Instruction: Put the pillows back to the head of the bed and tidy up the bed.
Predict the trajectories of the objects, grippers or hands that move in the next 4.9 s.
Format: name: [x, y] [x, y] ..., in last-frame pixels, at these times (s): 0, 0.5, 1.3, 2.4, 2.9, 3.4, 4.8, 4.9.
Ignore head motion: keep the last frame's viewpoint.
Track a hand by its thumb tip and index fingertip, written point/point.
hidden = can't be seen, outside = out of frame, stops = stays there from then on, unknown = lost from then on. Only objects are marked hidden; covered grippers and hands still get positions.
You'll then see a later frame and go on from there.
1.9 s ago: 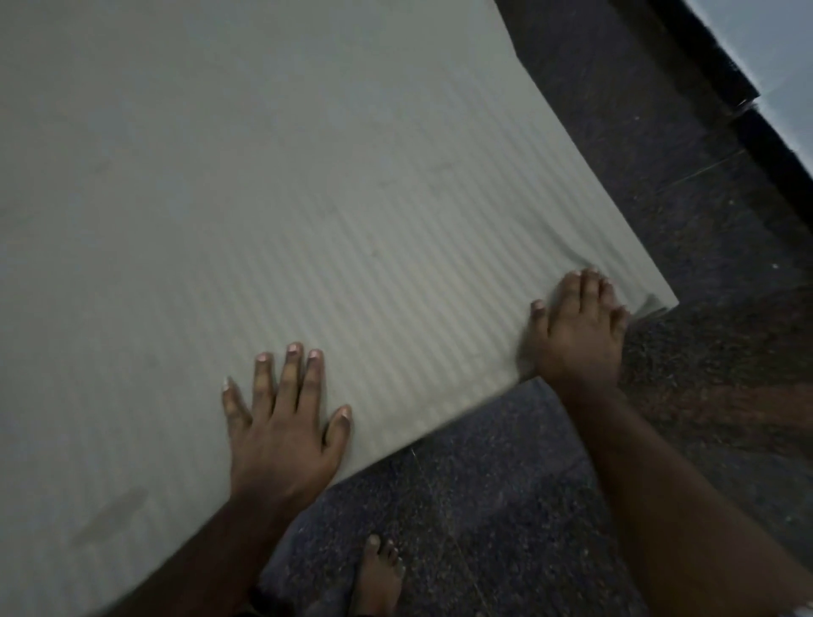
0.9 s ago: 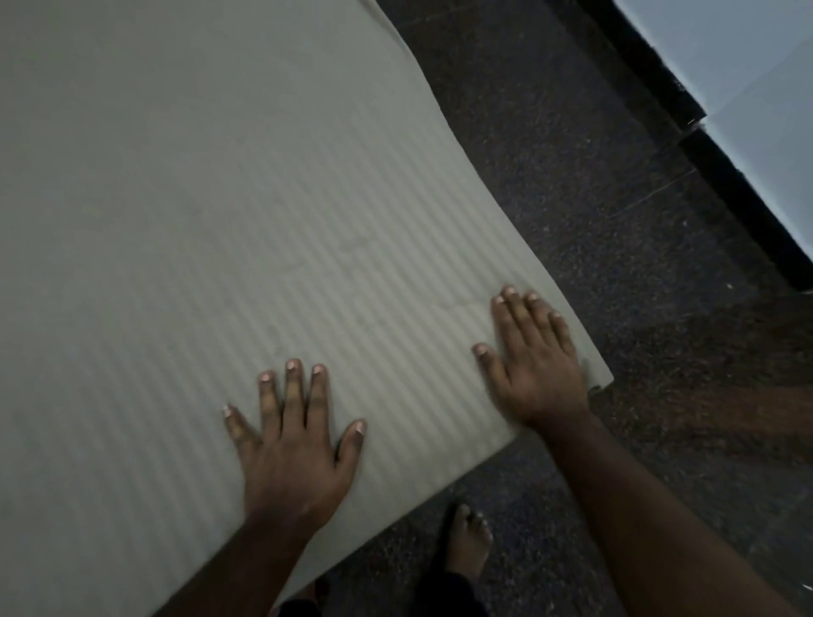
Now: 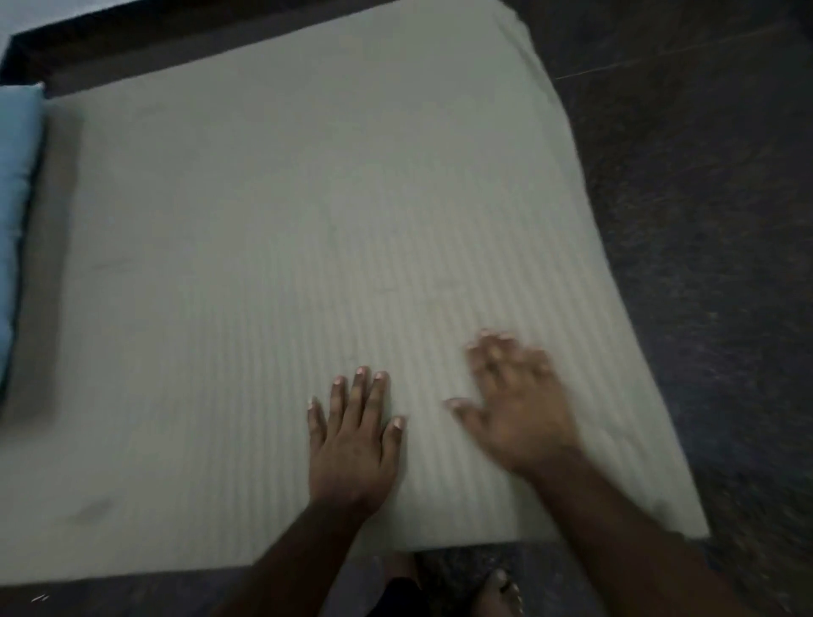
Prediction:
beige striped bed sheet: [318, 280] [318, 280] [318, 280] [318, 280] [340, 308] [330, 296] [354, 266] [350, 265]
left hand: [394, 420]/[377, 377] [280, 380]/[257, 358] [166, 272]/[146, 258] [601, 345]/[544, 304] [610, 357]/[545, 308] [695, 395]/[628, 372] [698, 503]/[705, 494] [698, 522]/[707, 515]
right hand: [465, 396]/[483, 350] [286, 359]/[292, 322] [359, 226]/[391, 201] [601, 326]/[586, 318] [628, 326]/[613, 322] [623, 341]/[632, 317] [649, 403]/[648, 398] [647, 396]/[671, 385]

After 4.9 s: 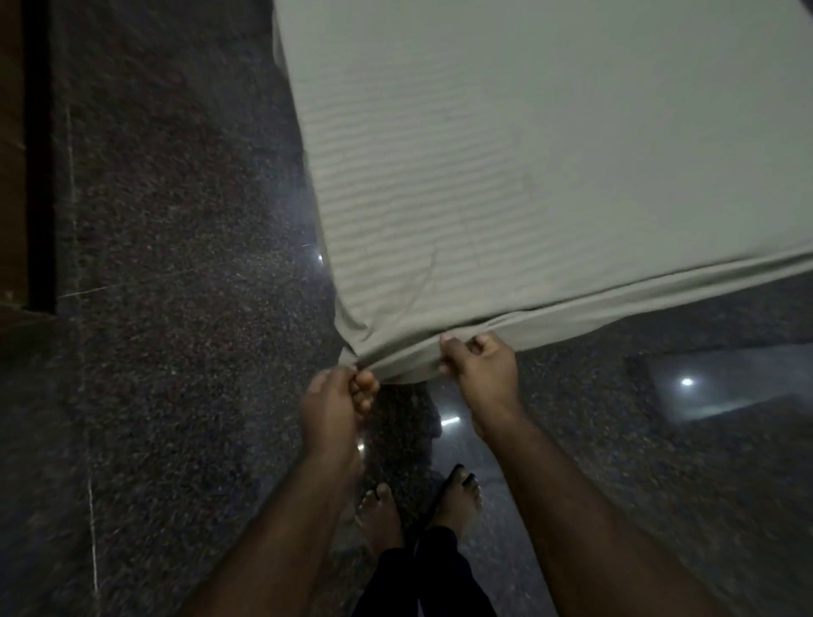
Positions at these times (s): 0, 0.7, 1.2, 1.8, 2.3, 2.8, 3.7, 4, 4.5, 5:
beige striped bed sheet: [533, 153] [524, 149] [512, 178] [508, 159] [519, 148] [526, 124] [544, 121] [539, 118] [541, 107] [579, 106]
left hand: [351, 367]/[358, 366] [367, 388]/[364, 385] [386, 377]/[388, 370] [355, 379]/[352, 367] [351, 352]/[348, 357] [369, 346]/[356, 359] [612, 299]/[552, 319] [606, 268]/[552, 298] [575, 329]/[541, 323] [752, 278]/[695, 277]
right hand: [445, 337]/[456, 354] [416, 335]/[434, 344] [440, 371]/[451, 365] [420, 362]/[424, 339] [399, 332]/[420, 335] [519, 341]/[516, 324] [612, 281]/[607, 294] [630, 292]/[617, 293] [704, 276]/[715, 291] [731, 259]/[705, 264]

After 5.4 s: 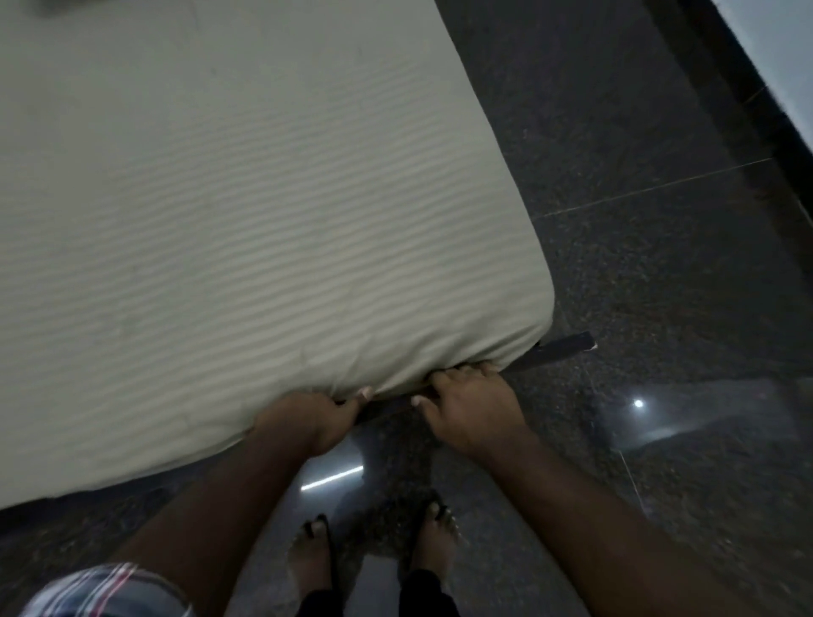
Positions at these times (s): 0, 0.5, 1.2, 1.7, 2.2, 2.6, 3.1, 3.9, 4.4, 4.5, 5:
beige striped bed sheet: [248, 216] [253, 202] [236, 207] [189, 214] [179, 218] [223, 232] [292, 229] [243, 191] [248, 199] stops
left hand: [371, 392]/[325, 409] [321, 440]/[322, 416] [370, 413]/[372, 390] [321, 432]/[336, 411] [299, 426]/[282, 424] [309, 418]/[303, 397] [468, 409]/[480, 375] [522, 383]/[499, 355] [441, 299]/[410, 284] [442, 305]/[410, 287] [345, 311]/[313, 301]
right hand: [420, 401]/[444, 399] [442, 397]/[443, 383] [462, 365]/[484, 363] [424, 405]/[430, 392] [412, 405]/[421, 383] [368, 374]/[375, 338] [520, 370]/[524, 356] [544, 372]/[523, 356] [453, 288]/[442, 258] [497, 278]/[499, 246] [467, 241]/[470, 215]

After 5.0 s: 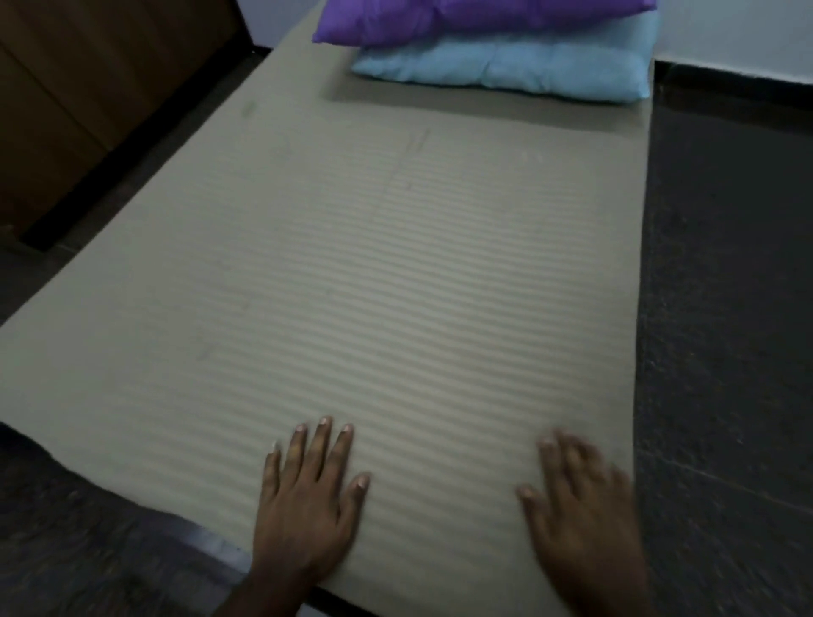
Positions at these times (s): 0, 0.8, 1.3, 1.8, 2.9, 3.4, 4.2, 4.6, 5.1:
beige striped bed sheet: [381, 280] [381, 280] [381, 280] [375, 275] [327, 291] stops
purple dotted pillow: [470, 15] [470, 15] [470, 15] [470, 15] [470, 15] [470, 15] [470, 15] [470, 15] outside
left hand: [359, 475]/[346, 433] [152, 489]/[109, 494] [129, 496]/[80, 494] [150, 479]/[103, 492] [593, 504]/[543, 458] [587, 384]/[546, 359] [582, 227]/[542, 218] [623, 135]/[577, 146] outside
right hand: [530, 487]/[555, 451] [312, 469]/[332, 415] [196, 487]/[212, 429] [181, 506]/[191, 449] [601, 428]/[606, 383] [587, 357]/[570, 323] [617, 168]/[624, 150] [655, 110]/[649, 107] outside

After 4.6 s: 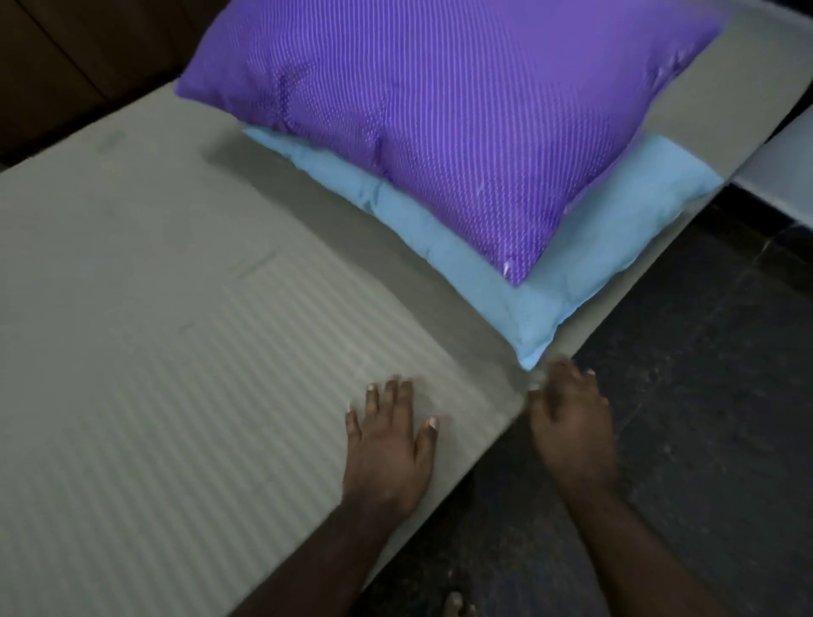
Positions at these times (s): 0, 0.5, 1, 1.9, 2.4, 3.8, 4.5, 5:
purple dotted pillow: [457, 95] [451, 94] [402, 169] outside outside stops
left hand: [433, 420]/[406, 379] [406, 78]/[406, 130] [268, 199]/[269, 182] outside [251, 383]/[254, 355] [461, 335]/[435, 316] [466, 255]/[424, 246] [456, 217]/[425, 207]
right hand: [537, 386]/[557, 363] outside [453, 60]/[434, 89] [26, 536]/[46, 480] [386, 278]/[417, 224] [444, 318]/[450, 284] [647, 210]/[682, 198] [598, 172]/[622, 160]

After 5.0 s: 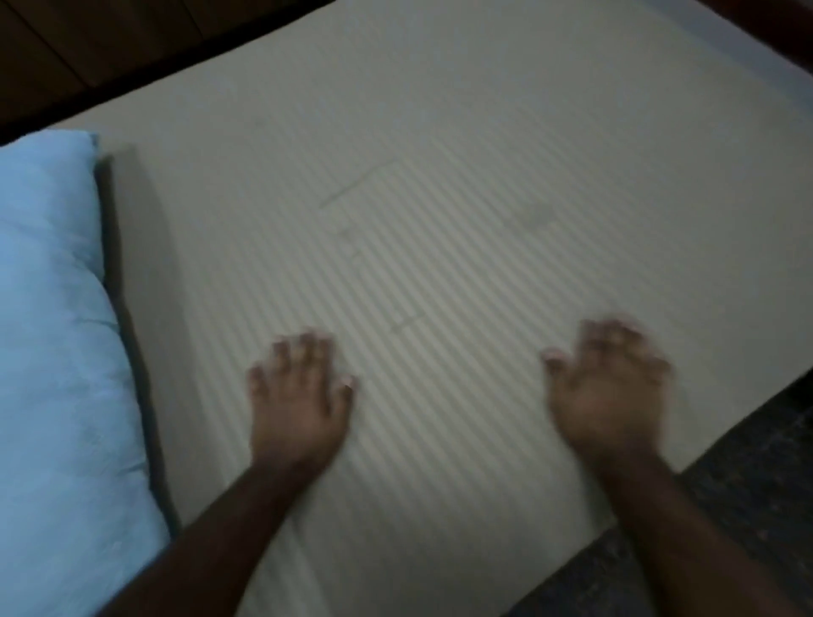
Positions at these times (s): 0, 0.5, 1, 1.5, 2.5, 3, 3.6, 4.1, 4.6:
light blue pillow: [57, 382] [57, 382] [57, 382] [57, 382] [57, 382] [57, 382] [150, 388] [266, 381] [708, 244]
left hand: [344, 381]/[319, 346] [293, 283]/[254, 267] [305, 205]/[278, 184] [593, 303]/[584, 263] [622, 328]/[583, 291] [102, 475]/[66, 419] outside [144, 437]/[160, 431] [797, 198]/[719, 220]
right hand: [557, 356]/[602, 333] [411, 276]/[443, 244] [325, 221]/[337, 191] [677, 256]/[725, 252] outside [180, 486]/[253, 394] [74, 461]/[117, 415] [347, 348]/[343, 287] outside

